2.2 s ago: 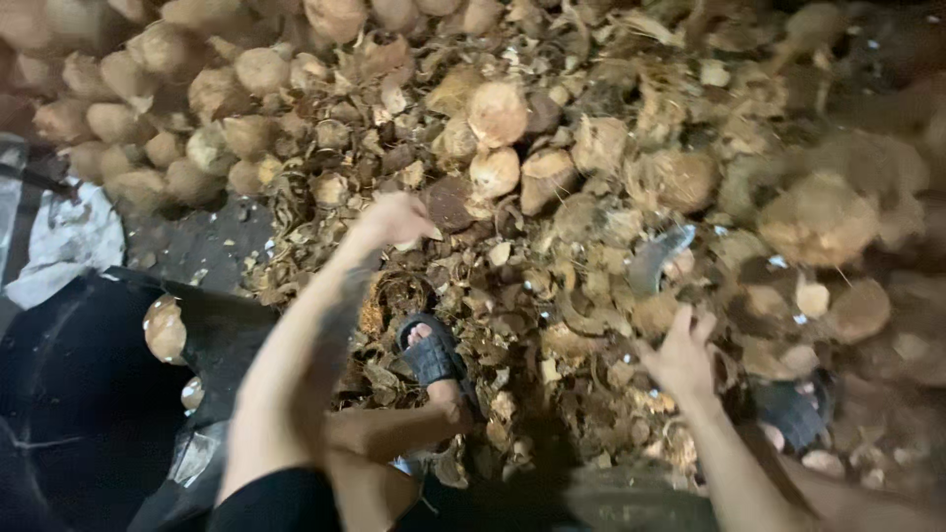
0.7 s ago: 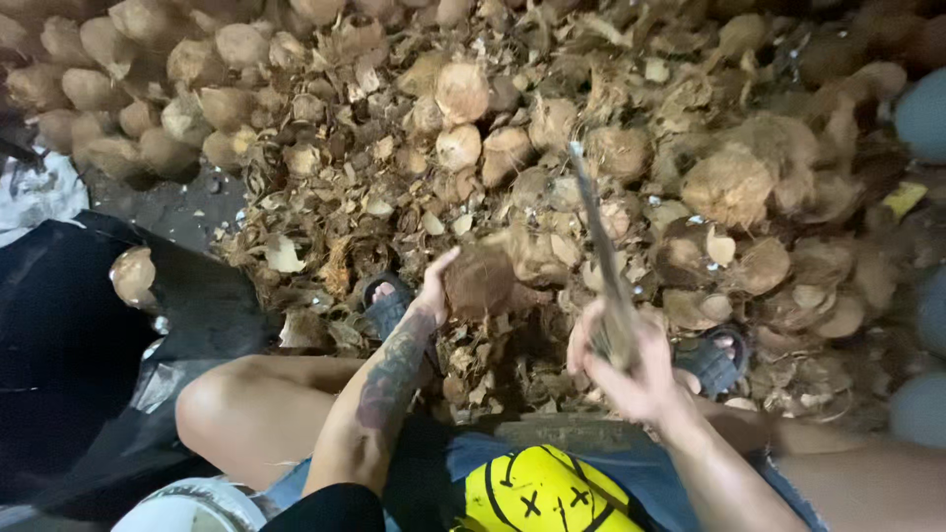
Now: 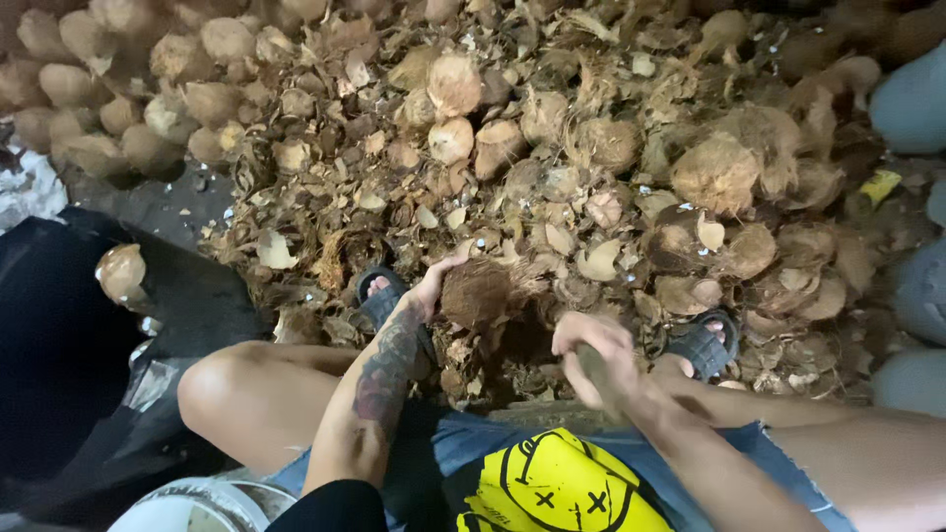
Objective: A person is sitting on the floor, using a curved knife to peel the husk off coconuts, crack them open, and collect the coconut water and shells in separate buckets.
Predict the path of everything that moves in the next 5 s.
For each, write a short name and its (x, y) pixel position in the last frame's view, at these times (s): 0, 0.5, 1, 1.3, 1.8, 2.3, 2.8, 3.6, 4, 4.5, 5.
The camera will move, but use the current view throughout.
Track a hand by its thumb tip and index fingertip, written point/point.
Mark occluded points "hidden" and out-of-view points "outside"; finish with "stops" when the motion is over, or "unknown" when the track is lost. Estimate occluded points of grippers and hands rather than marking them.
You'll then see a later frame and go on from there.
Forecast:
brown coconut: (477, 294) (477, 292) (471, 301) (473, 291) (517, 304) (527, 291) (463, 272) (476, 289) (473, 269) (460, 274) (473, 275)
curved knife with black handle: (606, 369) (581, 353) (584, 240) (580, 239) (582, 247) (582, 247) (582, 247) (582, 247) (588, 247) (571, 291) (539, 335)
tuft of coconut husk fiber: hidden hidden hidden (525, 270) (554, 262) (633, 226) (794, 151) (653, 147) hidden hidden hidden
left hand: (471, 260)/(479, 268) (472, 264)/(484, 269) (463, 260)/(485, 262) (461, 253)/(481, 263) (513, 293)/(529, 270) (493, 296)/(539, 244) (411, 250)/(468, 237) (443, 278)/(470, 275) (435, 248)/(470, 252) (421, 258)/(450, 255) (445, 262)/(468, 260)
right hand: (560, 365)/(559, 359) (557, 361)/(553, 348) (579, 267)/(599, 263) (563, 259)/(593, 249) (558, 242)/(552, 286) (724, 147)/(703, 206) (909, 199)/(882, 162) (634, 156)/(619, 167) (565, 283)/(602, 262) (568, 340)/(571, 352) (552, 382)/(552, 379)

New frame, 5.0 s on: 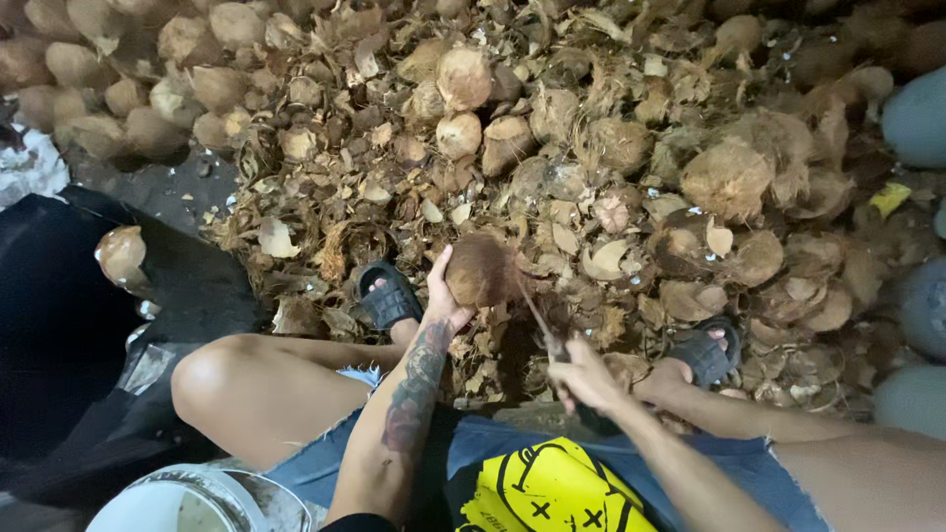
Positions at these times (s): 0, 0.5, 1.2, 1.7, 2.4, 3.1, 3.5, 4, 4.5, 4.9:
curved knife with black handle: (547, 334) (542, 336) (549, 347) (571, 329) (611, 322) (543, 342) (650, 418) (662, 418) (649, 455) (580, 338)
right hand: (557, 382)/(557, 378) (540, 375)/(538, 368) (547, 394)/(555, 406) (554, 379)/(557, 401) (561, 387)/(566, 396) (547, 383)/(550, 396) (571, 391)/(569, 401) (572, 400)/(574, 404) (563, 402)/(567, 420) (553, 389)/(562, 413)

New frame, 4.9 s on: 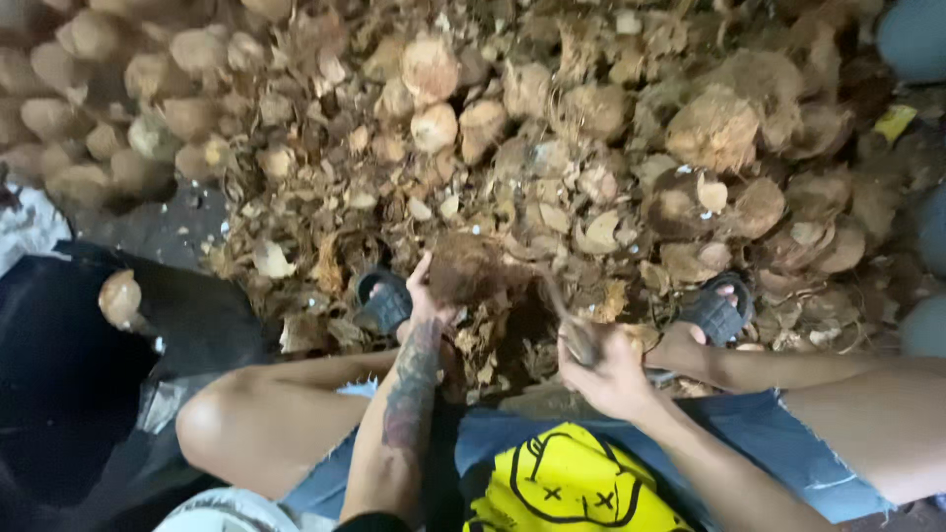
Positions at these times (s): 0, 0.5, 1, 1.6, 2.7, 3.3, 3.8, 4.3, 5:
curved knife with black handle: (569, 322) (520, 354) (535, 345) (517, 342) (541, 322) (563, 320) (578, 322) (552, 327) (610, 437)
right hand: (555, 375)/(566, 397) (543, 407)/(560, 398) (548, 396)/(553, 399) (537, 411)/(539, 405) (551, 379)/(560, 383) (550, 371)/(553, 354) (559, 367)/(564, 374) (554, 380)/(558, 392) (547, 381)/(551, 391)

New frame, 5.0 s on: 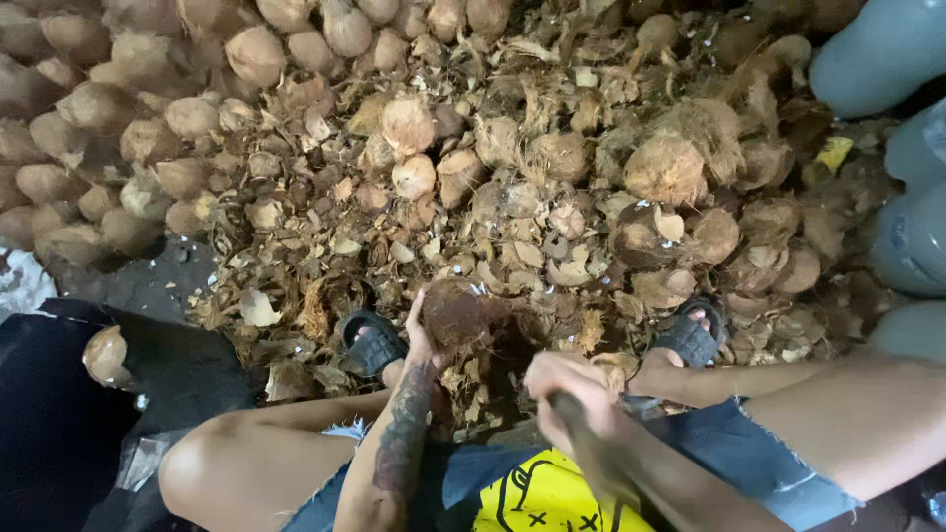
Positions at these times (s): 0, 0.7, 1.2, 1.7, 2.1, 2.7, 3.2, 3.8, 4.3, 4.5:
brown coconut: (455, 312) (446, 303) (444, 305) (449, 303) (454, 304) (456, 302) (451, 291) (454, 295) (457, 285) (441, 287)
curved knife with black handle: (591, 451) (523, 348) (513, 347) (520, 350) (634, 453) (501, 360) (504, 344) (506, 353) (516, 338) (566, 334)
left hand: (419, 296)/(450, 289) (416, 284)/(445, 282) (409, 294)/(445, 287) (416, 294)/(446, 284) (417, 294)/(449, 286) (424, 284)/(454, 276) (421, 290)/(444, 275) (419, 279)/(451, 275) (441, 288)/(444, 256) (406, 287)/(437, 268)
right hand: (528, 398)/(533, 408) (533, 397)/(542, 402) (527, 395)/(527, 394) (535, 401)/(538, 410) (549, 387)/(543, 406) (524, 432)/(525, 422) (503, 419)/(508, 413) (524, 414)/(521, 406) (518, 425)/(513, 404) (533, 439)/(542, 430)

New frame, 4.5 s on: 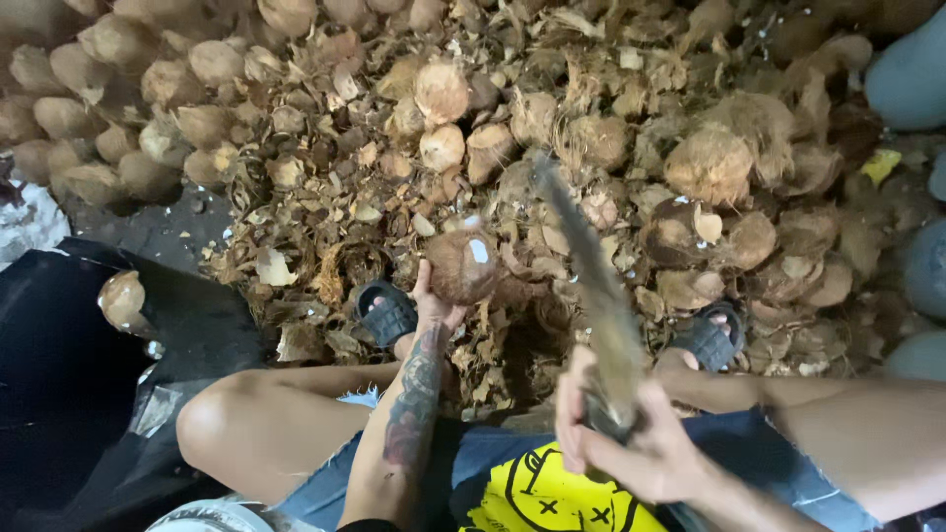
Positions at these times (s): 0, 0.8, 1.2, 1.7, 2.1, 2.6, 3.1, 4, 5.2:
brown coconut: (461, 267) (472, 270) (469, 273) (461, 273) (470, 274) (459, 276) (464, 279) (468, 280) (468, 291)
curved knife with black handle: (609, 332) (573, 373) (620, 349) (592, 358) (538, 336) (558, 325) (550, 336) (536, 344) (558, 347)
left hand: (427, 264)/(459, 248) (443, 254)/(464, 257) (429, 255)/(459, 260) (426, 258)/(458, 254) (440, 265)/(461, 264) (417, 260)/(454, 252) (426, 260)/(457, 258) (433, 266)/(462, 264) (444, 269)/(474, 275)
right hand: (566, 436)/(575, 427) (540, 378)/(541, 374) (551, 372)/(555, 378) (557, 372)/(565, 385) (545, 397)/(550, 396) (557, 371)/(565, 385) (553, 386)/(556, 390) (543, 381)/(545, 394) (564, 390)/(571, 397)

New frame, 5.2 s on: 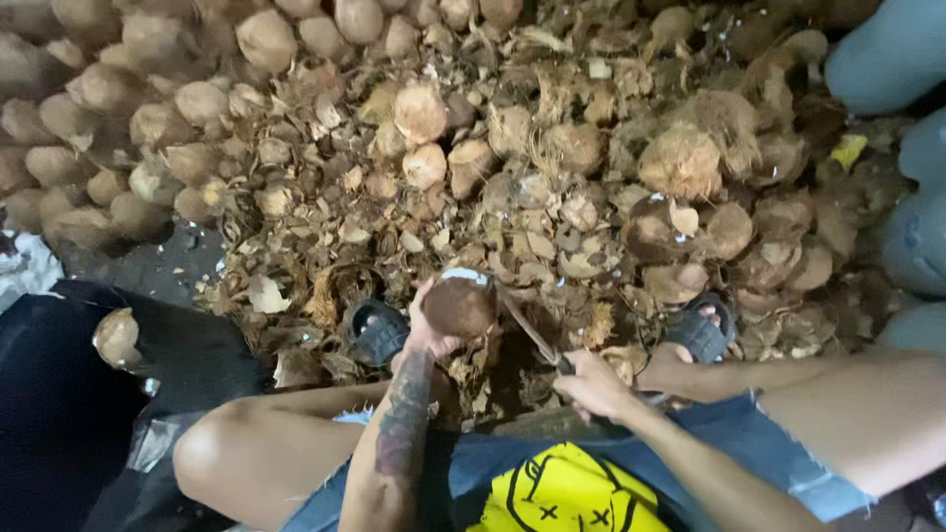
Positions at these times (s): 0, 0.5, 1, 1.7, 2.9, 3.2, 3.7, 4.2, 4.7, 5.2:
curved knife with black handle: (550, 350) (669, 352) (544, 349) (542, 353) (526, 335) (567, 354) (513, 326) (506, 344) (510, 340) (557, 370)
left hand: (433, 283)/(463, 286) (424, 284)/(458, 285) (424, 281)/(450, 282) (420, 287)/(442, 286) (426, 276)/(443, 271) (429, 279)/(449, 279) (411, 272)/(434, 268) (416, 284)/(439, 276) stops
right hand: (559, 392)/(566, 398) (586, 396)/(601, 405) (550, 385)/(549, 387) (546, 397)/(546, 404) (525, 378)/(528, 363) (539, 364)/(555, 378) (518, 374)/(531, 377) (511, 380)/(513, 371) (527, 375)/(527, 372) (533, 372)/(536, 380)

